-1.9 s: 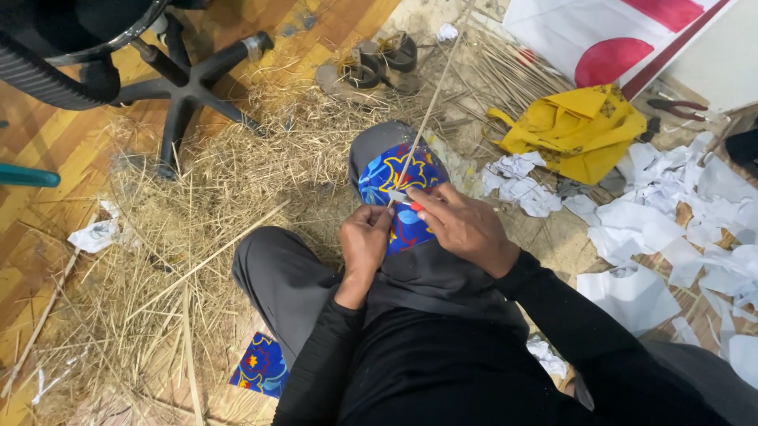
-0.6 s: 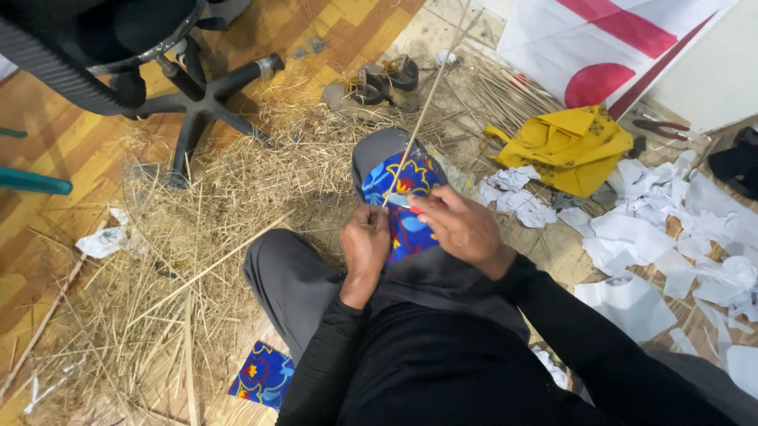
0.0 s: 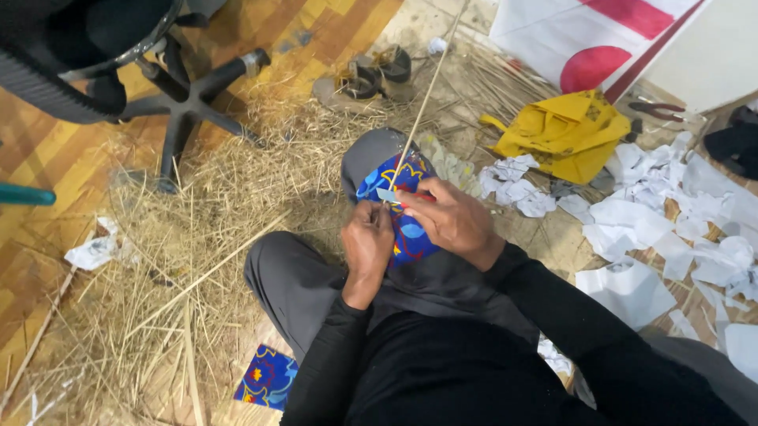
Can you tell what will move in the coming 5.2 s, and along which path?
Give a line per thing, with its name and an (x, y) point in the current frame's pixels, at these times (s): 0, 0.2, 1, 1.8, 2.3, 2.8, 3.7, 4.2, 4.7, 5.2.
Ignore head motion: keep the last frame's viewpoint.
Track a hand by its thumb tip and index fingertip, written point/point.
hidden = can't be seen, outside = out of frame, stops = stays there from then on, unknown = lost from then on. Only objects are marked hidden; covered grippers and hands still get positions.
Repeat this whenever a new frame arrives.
thin bamboo strip: (419, 116) (409, 131) (393, 179) (398, 168) (397, 168) (392, 187) (400, 180) (404, 177) (416, 182) (407, 182)
red-handled knife: (403, 200) (396, 198) (410, 179) (402, 201) (402, 196) (404, 196) (421, 184) (422, 186) (422, 163) (430, 183)
left hand: (380, 208)/(384, 211) (374, 218)/(375, 222) (365, 256)/(364, 262) (371, 238)/(370, 246) (380, 240)/(368, 246) (379, 222)/(375, 227) (380, 240)/(376, 245) (380, 234)/(387, 237) (380, 267)/(381, 267) (391, 236)/(390, 235)
right hand: (410, 211)/(398, 198) (401, 208)/(388, 195) (416, 187)/(408, 177) (406, 212)/(391, 200) (406, 208)/(392, 195) (407, 208)/(394, 193) (425, 193)/(414, 185) (420, 191)/(412, 172) (407, 177)/(411, 151) (425, 192)/(427, 161)

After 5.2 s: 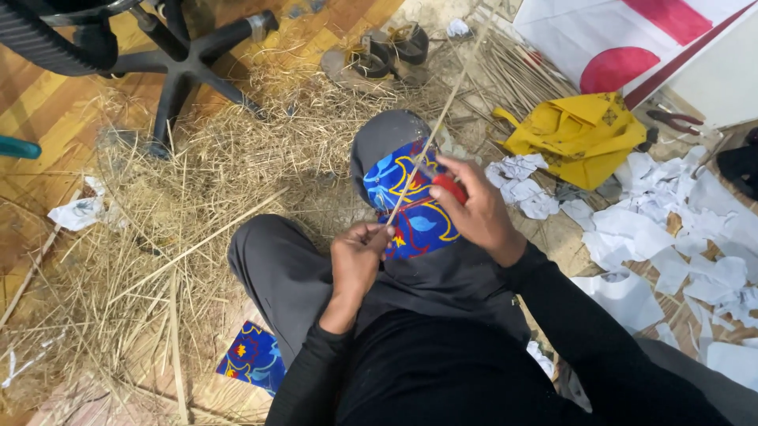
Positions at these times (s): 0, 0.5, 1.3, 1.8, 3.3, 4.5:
red-handled knife: (438, 180) (429, 178) (418, 199) (418, 210) (430, 166) (445, 138)
left hand: (390, 230)/(389, 229) (395, 218)/(390, 220) (382, 242)/(378, 243) (385, 239)/(387, 243) (386, 232)/(388, 235) (380, 249)/(381, 252)
right hand: (432, 189)/(437, 157) (436, 192)/(424, 180) (427, 211)/(414, 205) (427, 222)/(409, 212) (438, 175)/(427, 167) (450, 147)/(446, 139)

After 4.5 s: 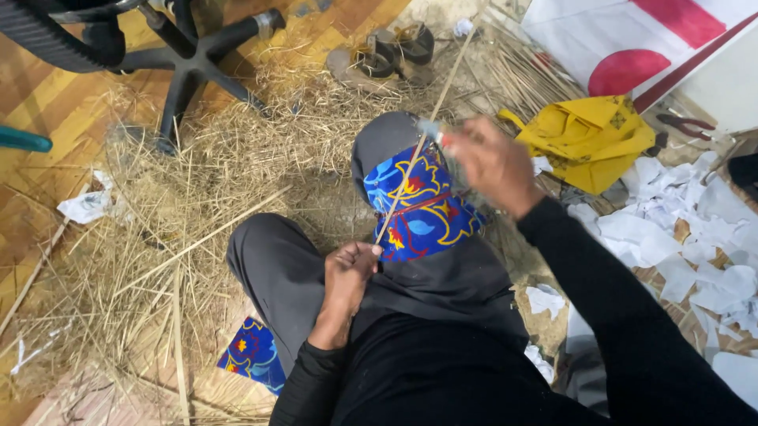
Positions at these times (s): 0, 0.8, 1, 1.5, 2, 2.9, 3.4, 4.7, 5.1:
thin bamboo strip: (406, 178) (408, 172) (408, 174) (409, 172) (407, 177) (393, 202) (392, 201) (394, 190) (392, 196)
red-handled knife: (445, 140) (407, 219) (449, 139) (434, 158) (418, 191) (428, 172) (428, 165) (487, 124) (431, 179)
left hand: (379, 250)/(380, 252) (377, 243)/(374, 250) (373, 245)/(373, 253) (373, 248)/(370, 259) (380, 230)/(378, 234) (363, 260)/(363, 266) (367, 258)/(365, 263) (371, 239)/(375, 244) (377, 239)/(377, 237)
right hand: (450, 149)/(446, 141) (416, 230)/(406, 223) (458, 149)/(447, 139) (442, 170)/(430, 156) (426, 205)/(412, 194) (438, 177)/(423, 163) (436, 171)/(419, 155) (490, 133)/(486, 120) (442, 188)/(429, 174)

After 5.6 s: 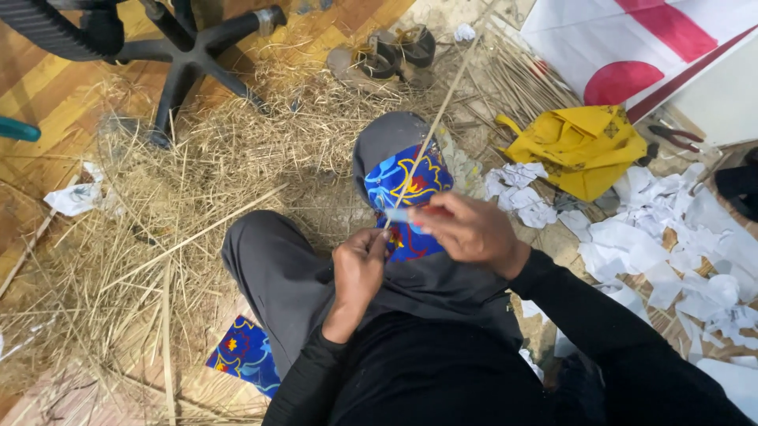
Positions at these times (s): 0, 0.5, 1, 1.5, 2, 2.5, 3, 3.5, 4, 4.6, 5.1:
thin bamboo strip: (407, 182) (403, 188) (398, 196) (400, 192) (396, 200) (399, 193) (411, 164) (403, 182) (401, 189) stops
red-handled knife: (415, 215) (418, 201) (427, 167) (420, 201) (457, 113) (478, 105) (416, 196) (423, 174) (412, 208) (426, 187) (423, 170)
left hand: (386, 234)/(390, 235) (384, 233)/(389, 237) (382, 237)/(387, 241) (376, 244)/(380, 248) (370, 254)/(374, 256) (384, 236)/(393, 242) (395, 213)/(403, 221) (392, 220)/(400, 226) (390, 229)/(398, 235) (390, 232)/(398, 235) (384, 238)/(392, 243)
right hand: (426, 228)/(415, 220) (427, 210)/(417, 207) (437, 179)/(423, 171) (428, 211)/(412, 194) (467, 122)/(455, 111) (488, 117)/(478, 100) (425, 209)/(414, 201) (427, 189)/(422, 181) (420, 219)/(411, 210) (431, 202)/(423, 195) (431, 184)/(419, 174)

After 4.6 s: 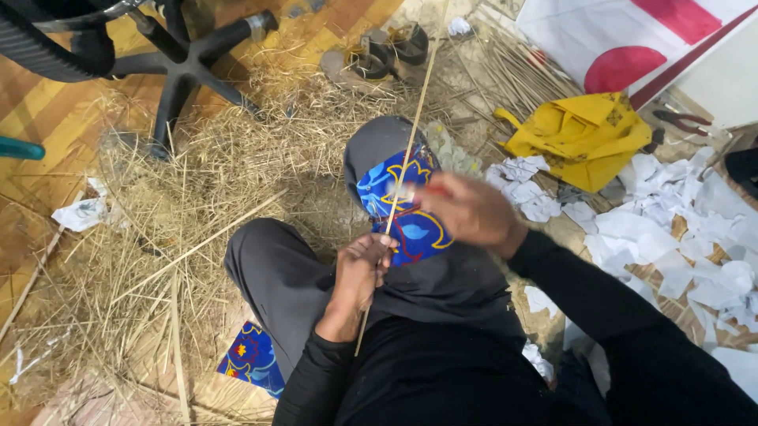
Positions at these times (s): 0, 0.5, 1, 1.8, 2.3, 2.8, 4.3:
red-handled knife: (419, 193) (416, 175) (422, 173) (408, 207) (426, 158) (407, 214) (426, 154)
left hand: (387, 239)/(395, 241) (380, 245)/(389, 250) (383, 241)/(392, 246) (381, 246)/(389, 253) (380, 252)/(389, 260) (385, 227)/(393, 236) (379, 259)/(386, 265)
right hand: (425, 207)/(417, 201) (424, 189)/(412, 180) (431, 187)/(417, 176) (423, 217)/(412, 212) (434, 173)/(420, 163) (416, 226)/(402, 219) (434, 167)/(422, 159)

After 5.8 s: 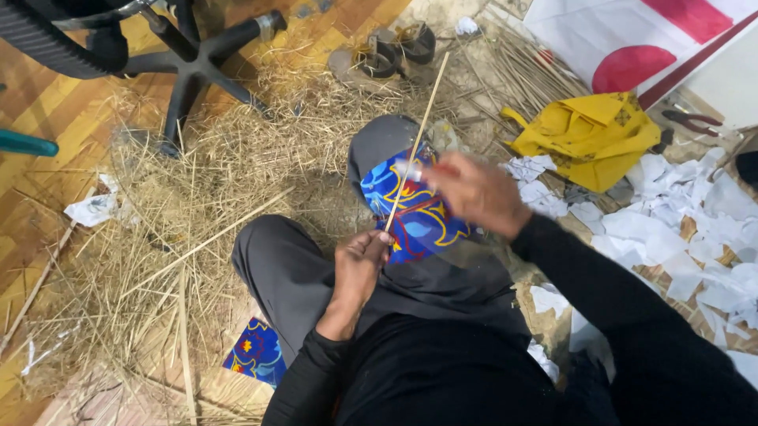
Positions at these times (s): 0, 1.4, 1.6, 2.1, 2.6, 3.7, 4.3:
thin bamboo strip: (390, 221) (387, 225) (386, 229) (382, 239) (378, 229) (390, 219) (391, 213)
red-handled knife: (426, 173) (418, 192) (429, 153) (416, 190) (513, 101) (415, 206) (416, 193)
left hand: (384, 234)/(392, 239) (385, 228)/(393, 236) (384, 233)/(392, 242) (383, 246)/(389, 254) (373, 248)/(378, 252) (392, 217)/(395, 220) (388, 219)/(393, 224)
right hand: (429, 183)/(423, 174) (422, 202)/(404, 197) (436, 168)/(425, 157) (427, 203)/(415, 196) (506, 106)/(496, 114) (422, 219)/(407, 201) (421, 207)/(409, 194)

